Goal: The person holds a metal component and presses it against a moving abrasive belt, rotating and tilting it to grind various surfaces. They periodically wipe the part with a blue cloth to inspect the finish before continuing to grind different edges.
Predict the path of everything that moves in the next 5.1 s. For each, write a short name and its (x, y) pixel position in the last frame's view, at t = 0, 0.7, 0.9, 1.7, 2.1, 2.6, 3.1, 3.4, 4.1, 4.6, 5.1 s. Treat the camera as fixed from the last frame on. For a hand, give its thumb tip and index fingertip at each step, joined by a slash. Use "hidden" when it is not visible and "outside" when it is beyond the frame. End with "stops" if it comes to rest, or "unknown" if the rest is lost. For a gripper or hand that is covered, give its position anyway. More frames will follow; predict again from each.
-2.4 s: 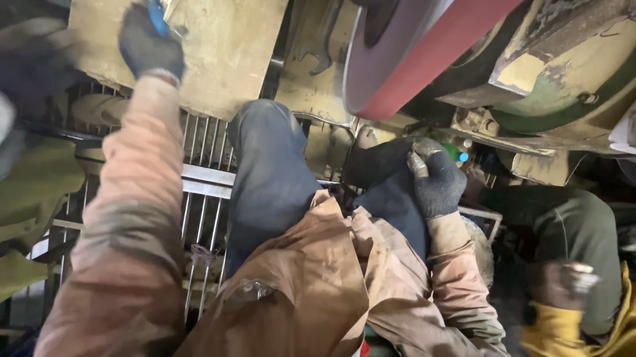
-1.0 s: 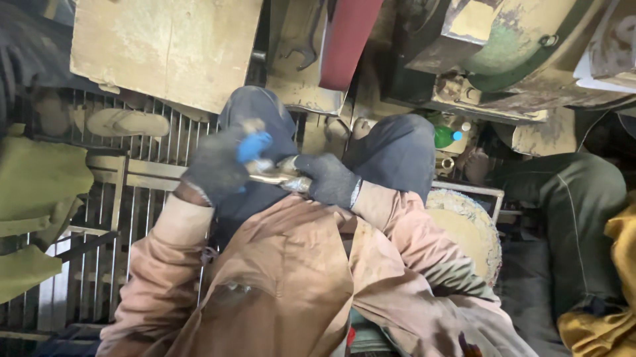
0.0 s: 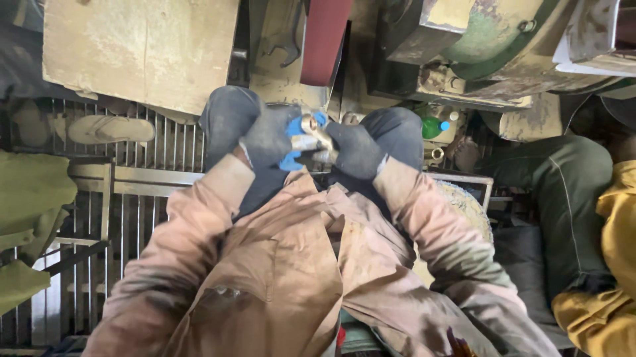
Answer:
blue cloth: (295, 139) (294, 121) (295, 123) (296, 122) (299, 123) (299, 124) (300, 122) (297, 123) (292, 121) (291, 119) (277, 126)
curved brass tap body: (317, 134) (313, 121) (313, 126) (320, 117) (322, 108) (321, 107) (325, 98) (321, 98) (321, 92) (317, 101) (316, 110)
left hand: (313, 142)/(315, 123) (310, 112)/(311, 104) (310, 108)/(312, 105) (309, 102)/(313, 102) (310, 101)/(313, 107) (310, 102)/(314, 106) (311, 104)/(315, 104) (310, 118)/(314, 109) (301, 102)/(306, 96) (298, 99)/(303, 99) (291, 118)/(290, 101)
right hand: (316, 157)/(320, 139) (307, 143)/(308, 131) (309, 142)/(300, 133) (321, 126)/(318, 125) (325, 119)/(324, 126) (332, 113)/(330, 114) (345, 104)/(342, 94) (342, 96)/(339, 90) (337, 94)/(335, 77) (334, 86)/(330, 87) (330, 125)/(334, 96)

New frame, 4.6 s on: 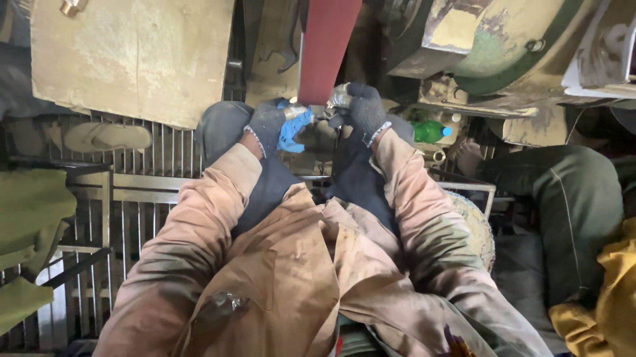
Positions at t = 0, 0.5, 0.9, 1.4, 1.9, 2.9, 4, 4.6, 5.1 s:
blue cloth: (292, 128) (278, 136) (278, 119) (279, 116) (279, 117) (276, 140) (285, 141) (173, 88) (126, 35)
curved brass tap body: (318, 109) (317, 123) (310, 109) (306, 105) (307, 102) (311, 130) (444, 228) hidden hidden
left hand: (299, 108)/(305, 107) (292, 128)/(291, 110) (287, 97)/(286, 87) (285, 92)/(287, 87) (285, 95)/(288, 90) (283, 120)/(287, 106) (297, 135)/(294, 122) (176, 69)/(175, 64) unknown
right hand: (336, 94)/(332, 94) (331, 137)/(336, 108) (323, 117)/(320, 109) (323, 114)/(318, 107) (321, 113)/(317, 110) (333, 143)/(321, 135) (448, 245)/(448, 241) (367, 133)/(371, 121) (346, 118)/(350, 108)

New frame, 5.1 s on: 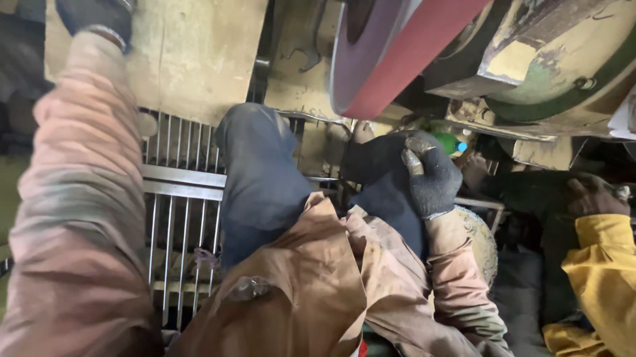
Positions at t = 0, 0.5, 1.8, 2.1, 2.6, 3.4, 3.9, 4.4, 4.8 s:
blue cloth: (180, 45) outside (327, 212) (272, 172) (330, 175) (331, 140) (333, 142) stops
curved brass tap body: hidden outside (364, 190) (420, 201) (367, 187) (348, 145) (350, 153) (357, 150) (360, 143)
right hand: (405, 152)/(411, 143) (407, 152)/(413, 143) (356, 223)/(345, 188) (392, 224)/(398, 195) (357, 209)/(362, 194) (336, 168)/(348, 155) (342, 172)/(340, 162) (354, 163)/(347, 154) (362, 152)/(357, 150)

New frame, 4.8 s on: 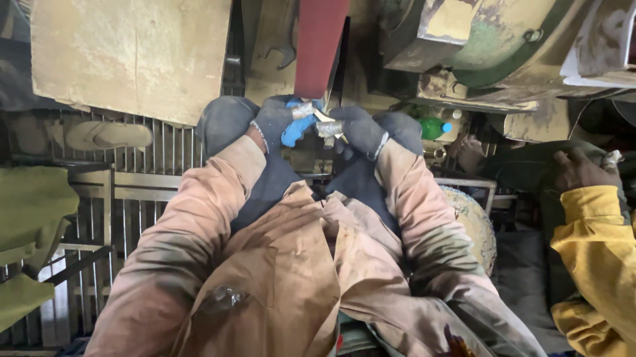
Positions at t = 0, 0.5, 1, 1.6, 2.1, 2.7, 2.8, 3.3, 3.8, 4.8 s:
blue cloth: (298, 124) (299, 123) (296, 123) (293, 122) (292, 121) (275, 120) (273, 117) (277, 113) (282, 113) (277, 121)
curved brass tap body: (322, 117) (329, 104) (326, 102) (321, 98) (316, 101) (315, 106) (311, 103) (310, 100) (308, 102) (307, 105)
left hand: (309, 107)/(311, 109) (312, 109)/(317, 109) (309, 112)/(314, 109) (305, 109)/(309, 103) (305, 109)/(307, 112) (291, 113)/(290, 96) (289, 101)/(288, 88) (284, 90)/(287, 89) (288, 85)/(289, 91) (280, 100)/(285, 90)
right hand: (323, 125)/(322, 125) (343, 116)/(341, 102) (340, 107)/(338, 91) (338, 100)/(335, 81) (335, 90)/(330, 89) (328, 124)/(328, 102) (323, 116)/(322, 104) (321, 109)/(317, 105) (322, 104)/(316, 106) (319, 121)/(314, 115)

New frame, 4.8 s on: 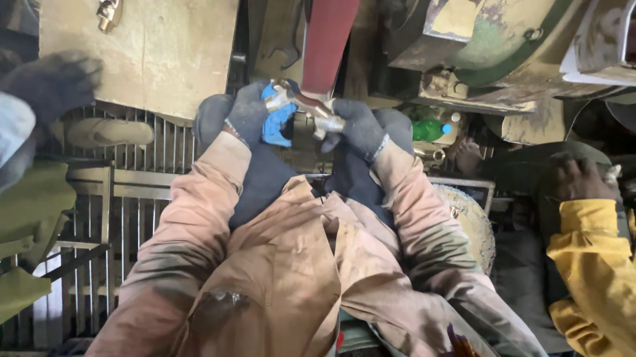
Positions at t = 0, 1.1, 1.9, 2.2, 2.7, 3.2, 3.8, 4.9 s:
blue cloth: (277, 119) (299, 139) (227, 97) (120, 56) outside (118, 79) (187, 159) (241, 146)
curved brass tap body: (308, 103) (434, 223) hidden hidden hidden hidden hidden hidden
curved brass tap body: (107, 12) (107, 12) (107, 12) (107, 12) outside (101, 36) (196, 111) (291, 154)
left hand: (281, 98)/(286, 89) (315, 135)/(312, 121) (234, 85)/(227, 69) (127, 39)/(104, 28) (100, 19)/(62, 0) (111, 41)/(117, 44) (211, 148)/(202, 130) (244, 143)/(250, 117)
right hand: (320, 119)/(315, 113) (429, 236)/(428, 242) (381, 136)/(382, 127) (353, 122)/(357, 116) (349, 120)/(352, 115) (347, 119)/(350, 116) (283, 157)/(281, 133) (292, 176)/(295, 159)

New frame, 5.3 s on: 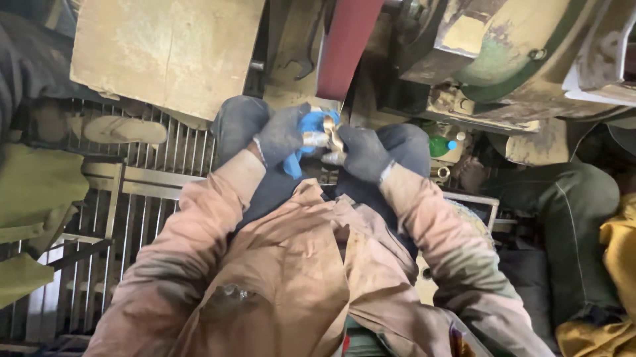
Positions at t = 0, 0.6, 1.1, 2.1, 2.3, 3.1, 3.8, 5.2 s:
blue cloth: (306, 136) (304, 128) (304, 133) (310, 129) (308, 132) (313, 123) (307, 128) (282, 121)
curved brass tap body: (333, 137) (327, 123) (326, 134) (335, 123) (335, 120) (341, 103) (335, 99) (319, 103)
left hand: (322, 142)/(321, 120) (321, 120)/(315, 113) (317, 115)/(324, 111) (321, 113)/(325, 111) (318, 112)/(323, 113) (323, 105)/(327, 106) (310, 108)/(317, 105) (295, 99)/(297, 91)
right hand: (327, 159)/(340, 143) (320, 143)/(332, 130) (319, 145)/(309, 141) (328, 142)/(337, 132) (335, 125)/(331, 135) (356, 106)/(351, 101) (348, 101)/(348, 85) (330, 119)/(329, 111)

